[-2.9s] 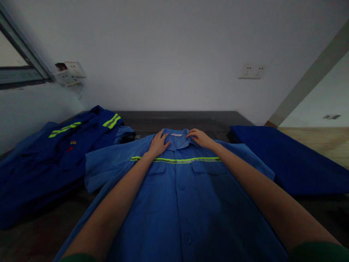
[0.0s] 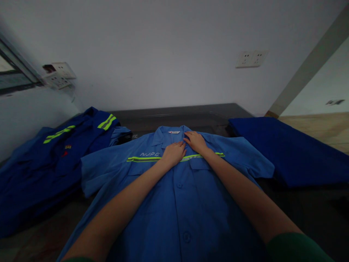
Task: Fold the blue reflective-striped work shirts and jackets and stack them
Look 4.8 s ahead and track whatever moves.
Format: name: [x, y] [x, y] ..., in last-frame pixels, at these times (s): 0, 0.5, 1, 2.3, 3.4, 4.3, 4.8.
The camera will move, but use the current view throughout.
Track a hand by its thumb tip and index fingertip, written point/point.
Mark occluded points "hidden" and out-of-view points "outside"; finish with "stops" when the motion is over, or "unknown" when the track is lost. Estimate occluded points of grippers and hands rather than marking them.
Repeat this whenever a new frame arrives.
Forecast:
left hand: [185, 151]/[186, 146] [185, 147]/[185, 144] [164, 129]/[163, 126] [162, 136]/[160, 126] [161, 135]/[159, 130] [162, 135]/[162, 129] [164, 135]/[161, 129]
right hand: [184, 138]/[184, 134] [186, 138]/[185, 134] [182, 127]/[182, 122] [183, 130]/[184, 125] unknown

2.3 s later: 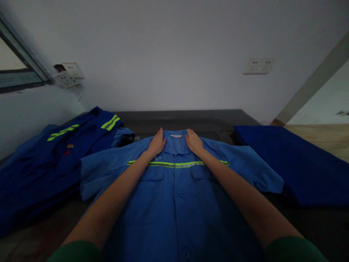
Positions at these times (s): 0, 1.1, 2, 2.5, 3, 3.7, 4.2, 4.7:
light blue short-sleeved work shirt: [178, 192] [179, 191] [180, 192] [177, 191] [176, 198] [172, 201] stops
left hand: [165, 140]/[163, 130] [164, 139]/[162, 134] [164, 139]/[165, 133] [167, 139]/[164, 132] [157, 138]/[160, 133] [140, 152]/[140, 144] [138, 152]/[139, 145] [93, 164]/[87, 164]

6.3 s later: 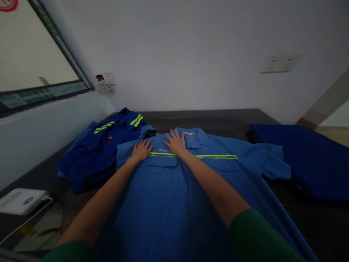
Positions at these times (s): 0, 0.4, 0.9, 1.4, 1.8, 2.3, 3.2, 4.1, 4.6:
left hand: [152, 146]/[151, 140] [170, 140]/[170, 133] [172, 138]/[170, 132] [185, 133]/[184, 127] [227, 144]/[225, 138] [227, 144]/[228, 137] [230, 145]/[228, 138] unknown
right hand: [164, 141]/[166, 134] [207, 141]/[207, 135] [201, 143]/[203, 137] [271, 142]/[268, 140] [264, 153]/[265, 146] [282, 162]/[273, 154] [271, 148]/[275, 147] [246, 155]/[248, 148] [246, 155]/[250, 149]

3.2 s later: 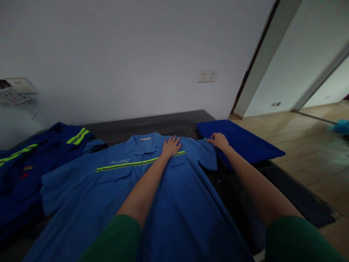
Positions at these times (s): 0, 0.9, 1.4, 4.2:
light blue short-sleeved work shirt: [147, 194] [146, 196] [146, 196] [158, 192]
right hand: [208, 139]/[211, 139] [193, 149]/[195, 143] [194, 149]/[197, 143] [102, 145]/[100, 144]

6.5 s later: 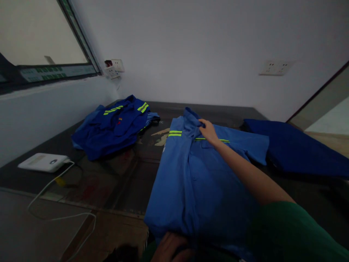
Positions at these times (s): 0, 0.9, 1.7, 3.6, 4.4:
light blue short-sleeved work shirt: [210, 178] [205, 182] [206, 185] [216, 183] [197, 159]
left hand: [188, 254]/[188, 248] [159, 241]/[151, 224] [155, 255]/[150, 241] [177, 183]/[182, 183] [179, 119]/[178, 122]
right hand: [199, 128]/[194, 123] [188, 151]/[182, 151] [187, 204]/[183, 180] [241, 258]/[227, 255] [206, 131]/[208, 127]

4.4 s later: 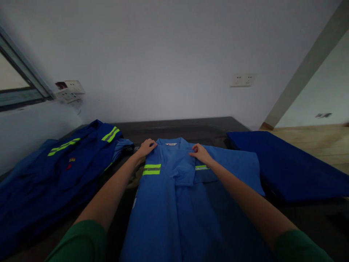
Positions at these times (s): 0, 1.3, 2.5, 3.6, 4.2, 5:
light blue short-sleeved work shirt: [184, 196] [185, 218] [187, 221] stops
left hand: [156, 144]/[156, 147] [166, 174]/[169, 165] [164, 175]/[168, 174] [166, 179]/[169, 170] [161, 170]/[158, 160] [163, 169]/[159, 159]
right hand: [190, 155]/[192, 150] [185, 180]/[184, 180] [174, 181]/[173, 179] [169, 181]/[169, 177] stops

